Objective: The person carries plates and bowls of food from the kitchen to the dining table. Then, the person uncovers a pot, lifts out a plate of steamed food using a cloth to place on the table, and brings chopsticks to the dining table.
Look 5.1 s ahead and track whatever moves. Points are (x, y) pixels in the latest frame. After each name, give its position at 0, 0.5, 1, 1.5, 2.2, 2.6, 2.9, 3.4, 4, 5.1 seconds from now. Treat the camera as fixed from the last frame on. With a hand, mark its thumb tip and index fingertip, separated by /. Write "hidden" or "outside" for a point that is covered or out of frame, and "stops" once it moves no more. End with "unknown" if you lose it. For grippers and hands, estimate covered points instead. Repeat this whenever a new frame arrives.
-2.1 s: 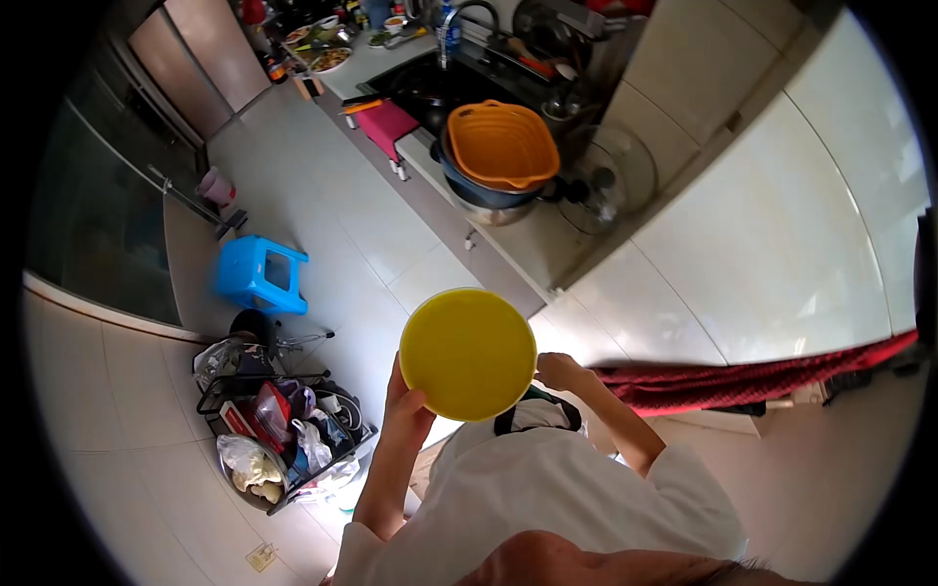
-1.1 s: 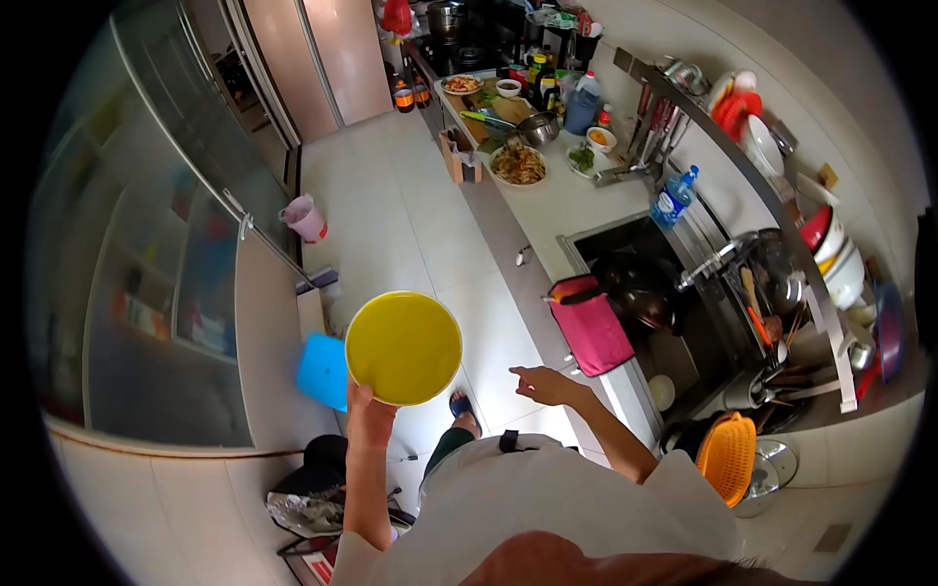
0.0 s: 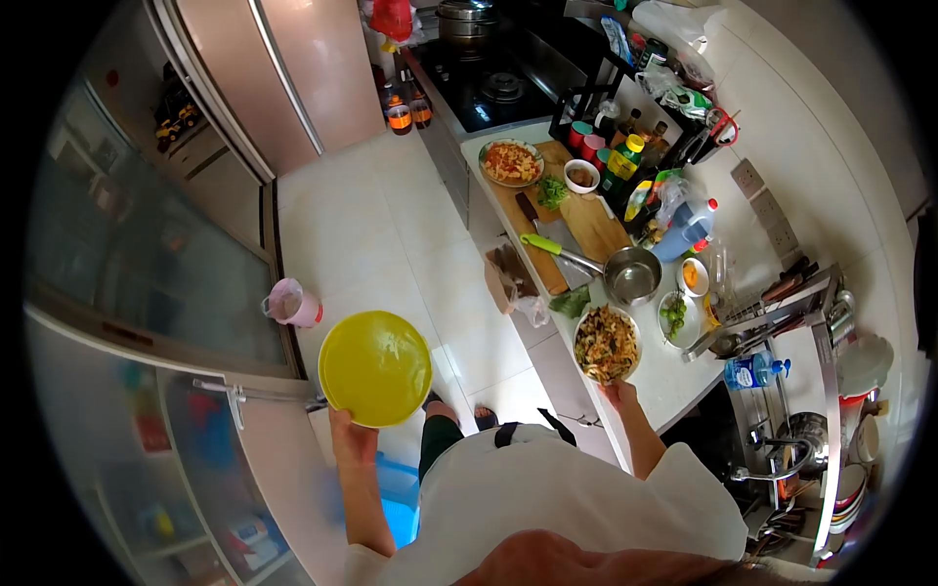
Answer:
yellow bowl: (375, 369) (302, 159) (289, 94) (275, 61) (217, 65) (186, 86) (156, 107) (122, 148) (94, 203) (80, 256)
plate of stir-fried vegetables: (607, 344) (602, 346) (589, 308) (491, 126) (309, 82) (253, 100) (206, 118) (161, 156) (122, 211) (113, 301)
left hand: (344, 410)/(343, 376) (286, 220)/(301, 212) (277, 143)/(290, 144) (272, 104)/(281, 110) (218, 95)/(223, 105) (189, 112)/(192, 121) (162, 129)/(163, 139) (131, 165)/(132, 175) (104, 217)/(105, 227) (95, 259)/(100, 272)
right hand: (611, 378)/(606, 374) (598, 387)/(597, 383) (588, 354)/(586, 350) (511, 144)/(516, 141) (331, 77)/(334, 74) (272, 88)/(271, 92) (221, 104)/(221, 108) (173, 142)/(172, 144) (129, 198)/(129, 201) (114, 289)/(117, 290)

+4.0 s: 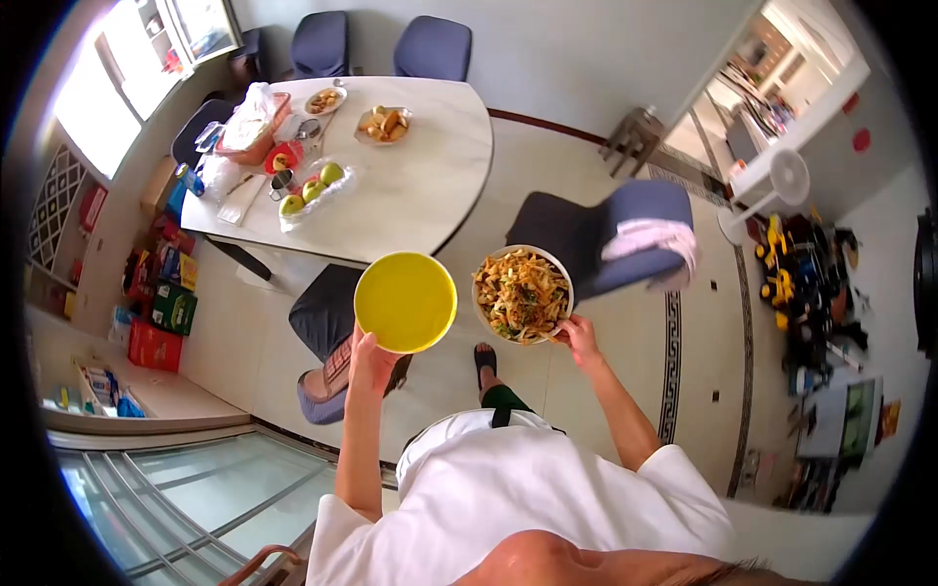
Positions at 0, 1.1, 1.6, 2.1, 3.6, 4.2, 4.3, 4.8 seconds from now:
yellow bowl: (406, 302) (345, 121) (359, 118) (383, 144) (403, 243) hidden hidden hidden
plate of stir-fried vegetables: (522, 294) (378, 175) (376, 175) (376, 175) (376, 175) hidden hidden hidden
left hand: (375, 330)/(377, 297) (347, 198)/(342, 198) (372, 195)/(362, 194) (400, 212)/(391, 208) (446, 443)/(442, 439) outside outside outside
right hand: (562, 319)/(555, 318) (404, 180)/(402, 188) (399, 131)/(387, 151) (416, 152)/(408, 172) (393, 349)/(386, 356) outside outside outside

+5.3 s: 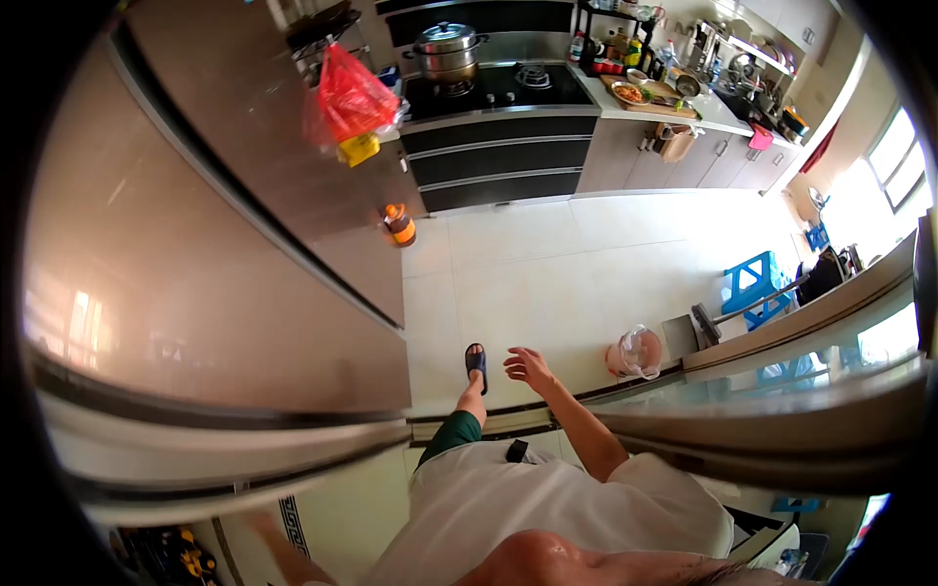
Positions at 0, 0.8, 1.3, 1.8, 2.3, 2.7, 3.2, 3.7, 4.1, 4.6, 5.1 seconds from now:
plate of tomato and eggs: (629, 94) (629, 94) (629, 94) (629, 94) (629, 94) (630, 96) (627, 91) (595, 79) (547, 114) (497, 235) (425, 432)
left hand: (224, 480)/(217, 475) (456, 167)/(456, 165) (465, 165)/(462, 165) (514, 91)/(514, 87) (599, 94)/(600, 95) (612, 99)/(610, 103) (612, 93)/(612, 97) (585, 88)/(583, 91) (550, 133)/(546, 136) (527, 260)/(522, 264) (475, 446)/(469, 447)
right hand: (519, 349)/(511, 351) (587, 178)/(586, 183) (522, 9)/(524, 5) (538, 10)/(539, 8) (653, 90)/(654, 93) (649, 93)/(650, 97) (642, 87)/(645, 91) (606, 68)/(608, 71) (549, 96)/(551, 98) (468, 209)/(471, 206) (377, 414)/(377, 404)

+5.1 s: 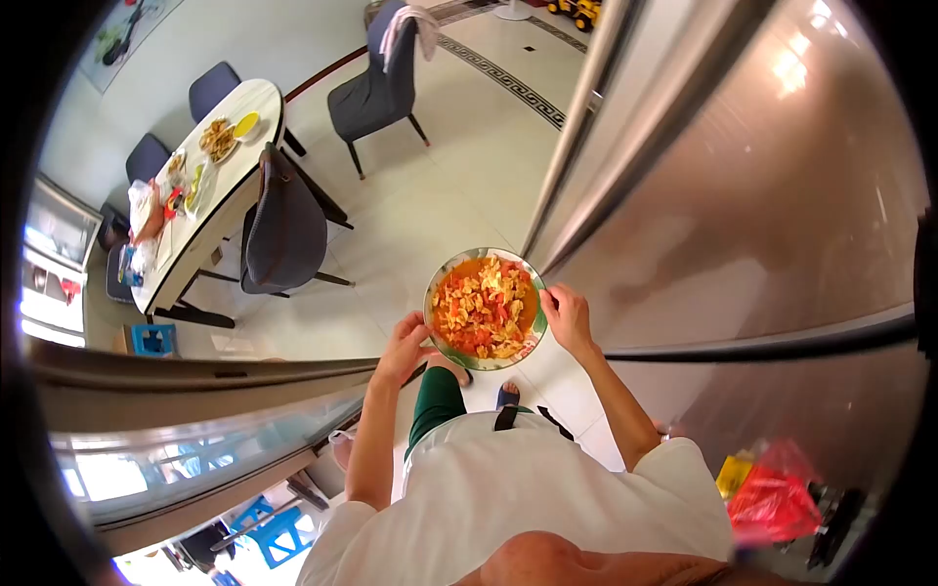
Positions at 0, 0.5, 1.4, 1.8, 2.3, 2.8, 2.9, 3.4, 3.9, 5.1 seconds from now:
plate of tomato and eggs: (485, 308) (389, 151) (258, 89) (251, 104) (244, 112) (226, 121) (226, 121) (226, 121) (226, 121) hidden
left hand: (429, 323)/(434, 319) (346, 160)/(350, 157) (239, 101)/(244, 103) (241, 113)/(242, 115) (244, 116)/(242, 117) (236, 100)/(237, 102) (236, 94)/(238, 96) (294, 127)/(303, 127) (362, 244)/(358, 267) outside
right hand: (543, 293)/(550, 302) (427, 126)/(437, 135) (275, 70)/(278, 71) (264, 88)/(267, 89) (255, 96)/(258, 99) (246, 96)/(246, 102) (255, 94)/(255, 99) (309, 132)/(317, 135) (372, 219)/(380, 259) outside

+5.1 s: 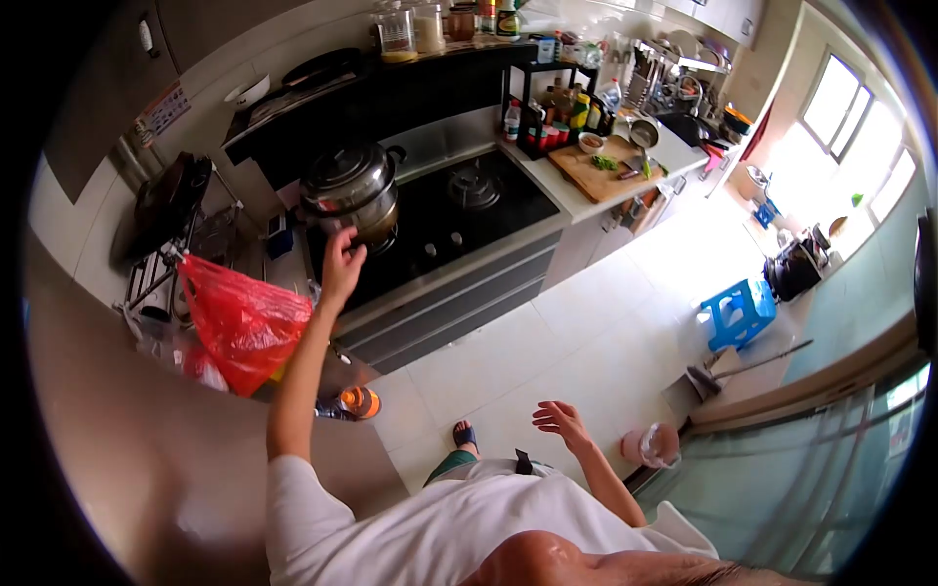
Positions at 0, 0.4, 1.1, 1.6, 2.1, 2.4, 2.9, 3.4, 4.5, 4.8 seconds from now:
steel pot lid: (347, 176) (348, 178) (341, 188) (338, 166) (513, 156) (556, 178) stops
left hand: (363, 249)/(353, 231) (341, 161)/(329, 148) (332, 162)/(325, 150) (335, 136)/(329, 123) (514, 134)/(511, 119) (560, 161)/(558, 148) (564, 163)/(562, 153) (544, 209)/(545, 191) (396, 370)/(399, 371) (398, 354)/(401, 357)
right hand: (550, 403)/(539, 407) (554, 337)/(546, 343) (564, 234)/(557, 242) (545, 236)/(538, 245) (566, 244)/(558, 252) (603, 257)/(594, 264) (612, 266)/(604, 273) (573, 239)/(566, 247) (452, 244)/(450, 254) (447, 247)/(444, 255)

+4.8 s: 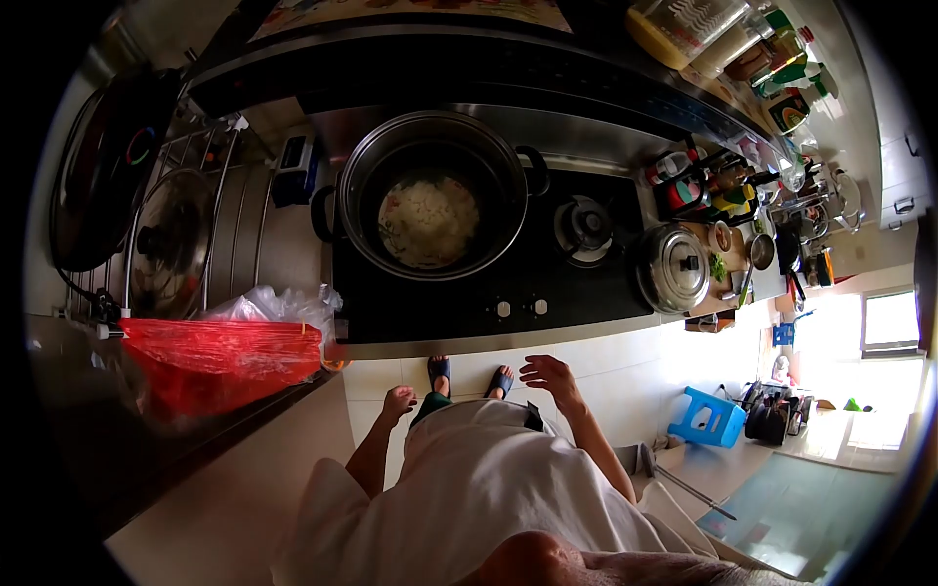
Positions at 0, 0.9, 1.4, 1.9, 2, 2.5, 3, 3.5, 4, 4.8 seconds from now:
green cloth: (752, 294) (752, 294) (752, 294) (752, 294) (752, 294) (752, 294) (752, 294) (753, 289) (773, 295) (644, 410)
left hand: (412, 391)/(413, 390) (406, 395)/(410, 399) (412, 405)/(413, 407) (475, 391)/(472, 392) (495, 387)/(491, 387) (547, 368)/(544, 366) (546, 374)/(542, 373) (600, 381)/(595, 382) (632, 370)/(626, 366) (642, 413)/(642, 402)
right hand: (539, 362)/(528, 360) (544, 375)/(533, 371) (576, 377)/(565, 373) (696, 311)/(695, 300) (713, 304)/(712, 294) (728, 274)/(726, 266) (750, 283)/(752, 281) (755, 295)/(753, 294) (781, 294)/(782, 287) (670, 387)/(643, 382)

